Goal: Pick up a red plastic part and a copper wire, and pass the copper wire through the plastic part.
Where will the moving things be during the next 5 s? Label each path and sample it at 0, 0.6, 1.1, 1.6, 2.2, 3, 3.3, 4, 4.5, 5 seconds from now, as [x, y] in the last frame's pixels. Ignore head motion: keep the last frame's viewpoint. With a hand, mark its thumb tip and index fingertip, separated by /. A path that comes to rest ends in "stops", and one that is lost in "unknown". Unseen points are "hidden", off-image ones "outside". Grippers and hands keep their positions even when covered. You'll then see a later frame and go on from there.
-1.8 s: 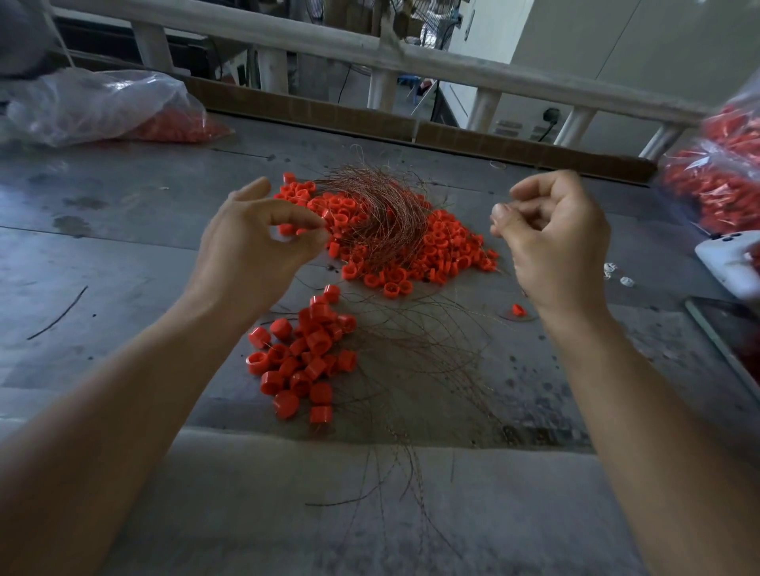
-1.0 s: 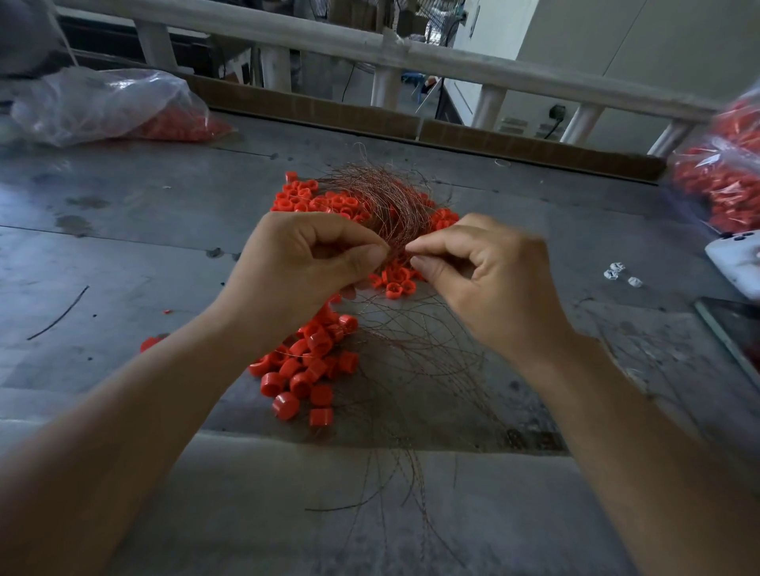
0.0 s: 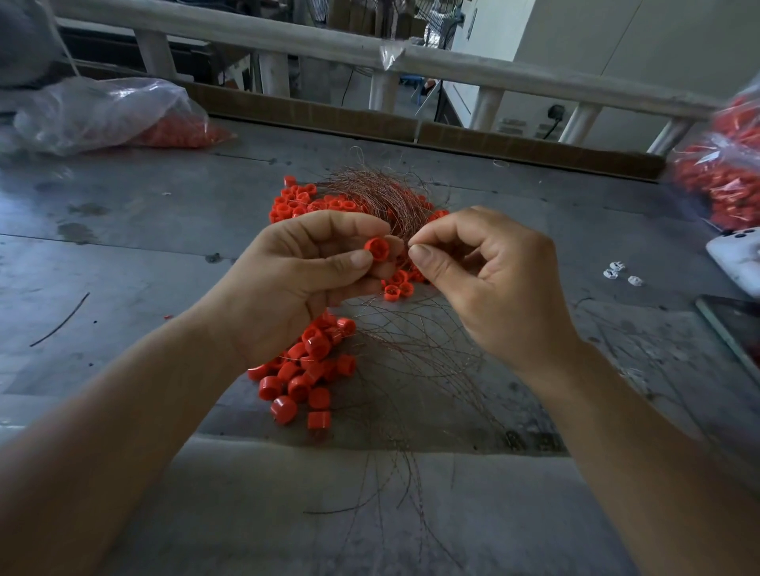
red plastic cap: [378, 249] [383, 251] [384, 253] [385, 256] [386, 262] [374, 250] [380, 258] [374, 259] [375, 261] [380, 272]
small red plastic plug: hidden hidden hidden hidden hidden hidden [469, 243] [409, 251] [388, 259] [387, 269]
left hand: [364, 265]/[395, 242] [369, 281]/[404, 244] [365, 269]/[398, 239] [367, 276]/[400, 242] [369, 282]/[404, 252] [361, 268]/[391, 239] [367, 273]/[396, 249] [365, 273]/[390, 256] [372, 275]/[385, 254] [376, 287]/[392, 259]
right hand: [410, 240]/[406, 246] [400, 253]/[396, 255] [397, 261]/[393, 266] [406, 264]/[393, 268] [387, 284]/[409, 259] [454, 270]/[449, 255] [460, 242]/[468, 237] [418, 253]/[394, 243] [384, 268]/[377, 237] [383, 276]/[381, 244]

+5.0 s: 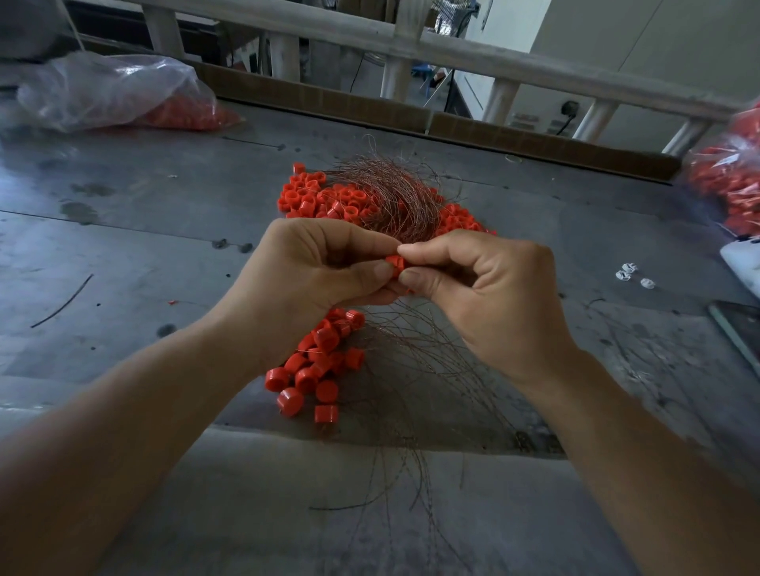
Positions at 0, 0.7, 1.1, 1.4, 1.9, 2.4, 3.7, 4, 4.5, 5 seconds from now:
red plastic cap: [394, 265] [397, 274] [415, 279] [403, 287] hidden hidden hidden hidden hidden hidden
thin copper wire: hidden hidden hidden hidden hidden [388, 234] [402, 313] [404, 318] hidden hidden
left hand: [391, 280]/[407, 252] [399, 291]/[422, 255] [410, 295]/[424, 235] [432, 320]/[432, 221] [400, 261]/[411, 213] [343, 223]/[361, 205] [366, 318]/[373, 293] [391, 319]/[377, 307] [323, 240]/[342, 226] [333, 249]/[336, 236]
right hand: [397, 269]/[396, 236] [390, 284]/[390, 245] [389, 286]/[386, 275] [402, 294]/[386, 286] [383, 269]/[380, 238] [412, 251]/[410, 255] [419, 327]/[427, 331] [410, 324]/[433, 329] [430, 272]/[452, 291] [457, 252]/[473, 272]

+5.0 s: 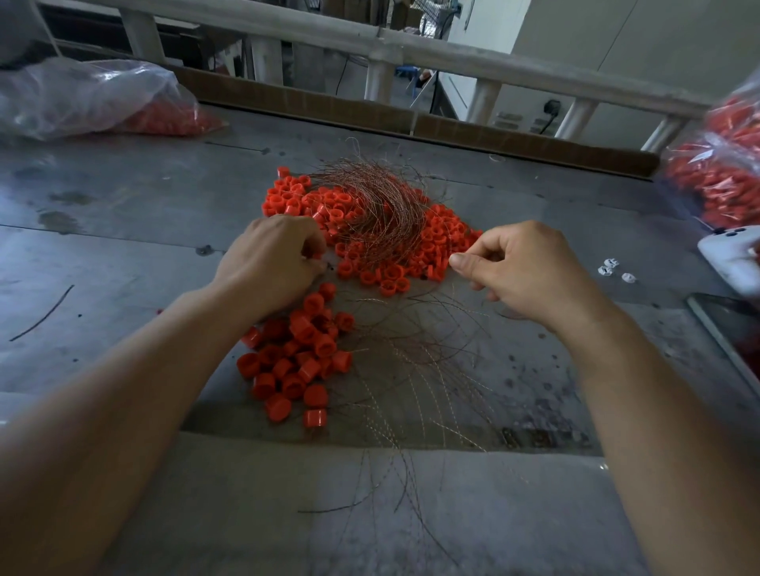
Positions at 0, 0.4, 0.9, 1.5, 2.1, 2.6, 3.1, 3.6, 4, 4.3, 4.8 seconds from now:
red plastic cap: hidden hidden hidden [359, 249] [366, 248] [375, 246] [365, 251] [376, 251] [383, 252] [385, 251] [390, 251]
thin copper wire: hidden hidden hidden [398, 230] [408, 227] [419, 224] [402, 238] [397, 249] [399, 257] [402, 257] [409, 255]
left hand: [319, 252]/[322, 239] [330, 246]/[331, 234] [333, 246]/[334, 234] [370, 261]/[384, 213] [396, 276]/[414, 257] [390, 283]/[395, 243] [387, 281]/[394, 225] [393, 278]/[406, 233] [391, 282]/[404, 237] [382, 278]/[409, 230] [379, 263]/[410, 219]
right hand: [442, 253]/[458, 271] [417, 249]/[412, 236] [400, 258]/[397, 234] [406, 225]/[411, 183] [390, 232]/[376, 211] [429, 216]/[426, 209] [414, 231]/[405, 229] [403, 246]/[397, 247] [398, 260]/[396, 267] [403, 261]/[399, 264] [412, 253]/[408, 265]

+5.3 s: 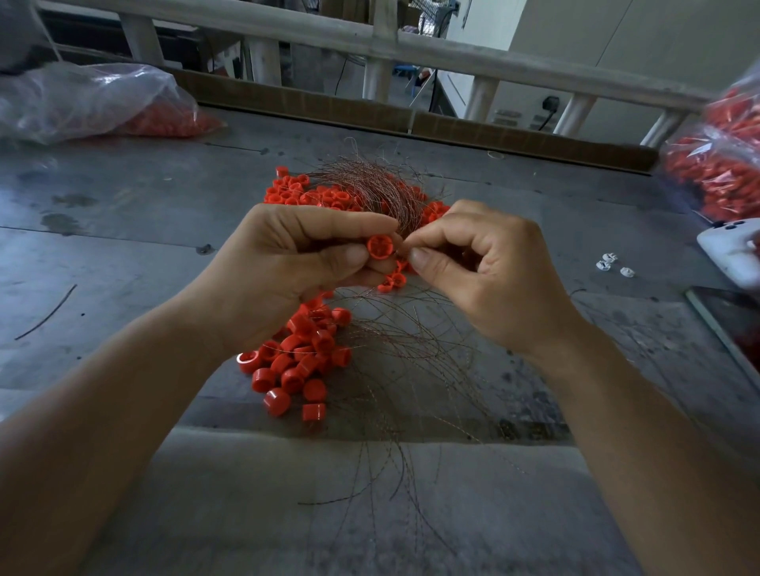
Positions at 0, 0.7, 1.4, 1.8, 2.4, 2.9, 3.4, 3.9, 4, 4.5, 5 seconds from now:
red plastic cap: [380, 247] [378, 243] [383, 260] [378, 255] [378, 258] [373, 254] [374, 262] [379, 259] [379, 259] [376, 264] [383, 276]
small red plastic plug: hidden hidden hidden [462, 234] [415, 233] [385, 253] [381, 262] [385, 259] [385, 259] hidden hidden
left hand: [365, 263]/[402, 228] [364, 262]/[398, 239] [366, 276]/[400, 254] [363, 272]/[397, 251] [363, 275]/[398, 250] [369, 271]/[393, 250] [372, 276]/[401, 249] [373, 275]/[400, 253] [370, 275]/[398, 256] [371, 283]/[401, 259] [376, 288]/[399, 241]
right hand: [405, 247]/[394, 251] [399, 243]/[418, 242] [429, 269]/[426, 256] [450, 239]/[467, 229] [402, 237]/[408, 215] [378, 268]/[376, 231] [377, 273]/[376, 237] [375, 267]/[374, 235] [373, 267]/[375, 229] [372, 274]/[374, 242] [359, 278]/[350, 263]

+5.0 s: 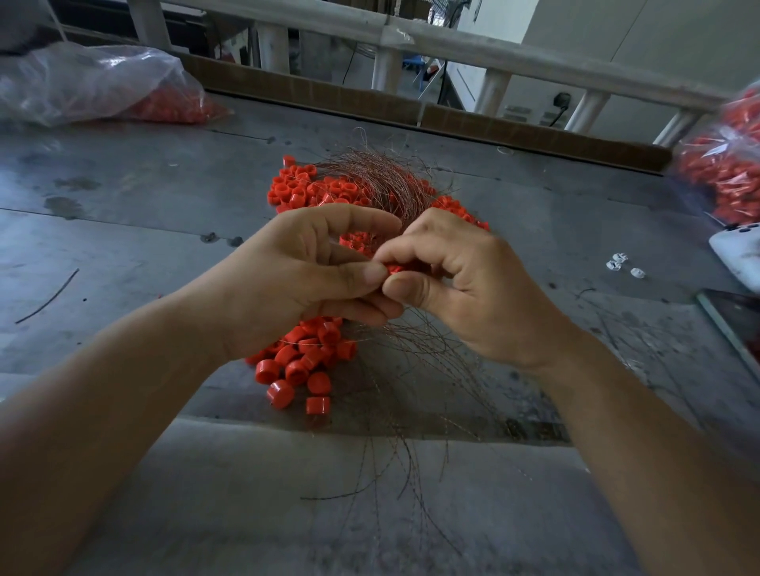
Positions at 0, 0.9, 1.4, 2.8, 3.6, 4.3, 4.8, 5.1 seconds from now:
red plastic cap: [393, 268] hidden hidden hidden [253, 279] hidden hidden hidden
thin copper wire: hidden hidden [387, 255] hidden [326, 294] hidden hidden hidden
left hand: [386, 281]/[410, 233] [401, 271]/[417, 215] [351, 254]/[388, 200] [297, 231]/[304, 198] [280, 186]/[282, 185] [343, 257]/[346, 254] [362, 248]/[369, 231] [392, 292]/[413, 272]
right hand: [368, 270]/[359, 255] [364, 274]/[370, 269] [389, 261]/[379, 244] [420, 241]/[428, 262] [421, 235]/[431, 256] [417, 238]/[432, 260] [410, 238]/[412, 252] [395, 241]/[392, 239]

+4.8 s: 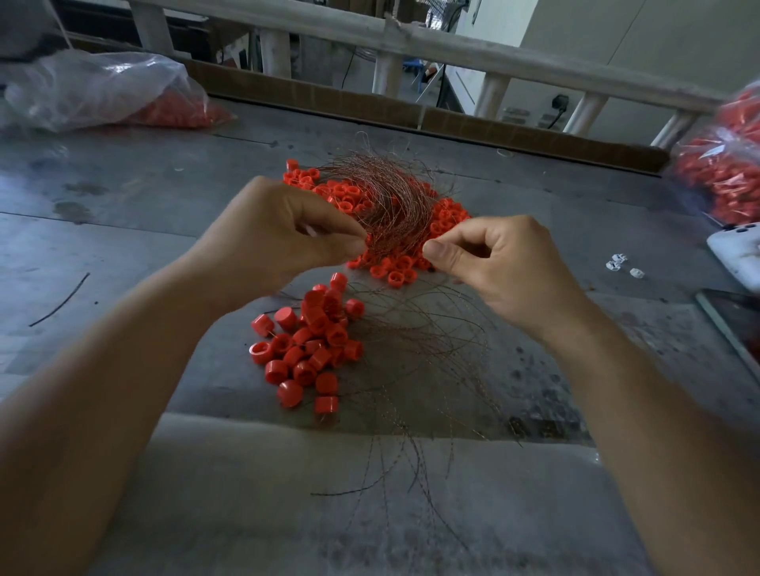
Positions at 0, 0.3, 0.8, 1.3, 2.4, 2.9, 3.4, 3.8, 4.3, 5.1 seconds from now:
red plastic cap: hidden hidden hidden [399, 241] [391, 238] [398, 247] [405, 247] [404, 248] [404, 243] [411, 265]
thin copper wire: hidden [402, 253] [446, 226] [493, 179] [414, 243] [416, 255] [422, 253] [422, 253] hidden hidden
left hand: [370, 251]/[377, 235] [400, 294]/[420, 274] [405, 284]/[413, 266] [389, 266]/[405, 236] [391, 271]/[404, 235] [399, 279]/[416, 246] [379, 260]/[415, 239] [386, 262]/[417, 233] [389, 258]/[421, 238] [396, 278]/[427, 260]
right hand: [416, 241]/[418, 255] [402, 244]/[399, 242] [498, 177]/[491, 174] [489, 178]/[500, 156] [423, 246]/[415, 253] [416, 256]/[415, 268] [423, 253]/[417, 264] [422, 253]/[419, 263] [399, 262]/[408, 265] [446, 255]/[432, 242]

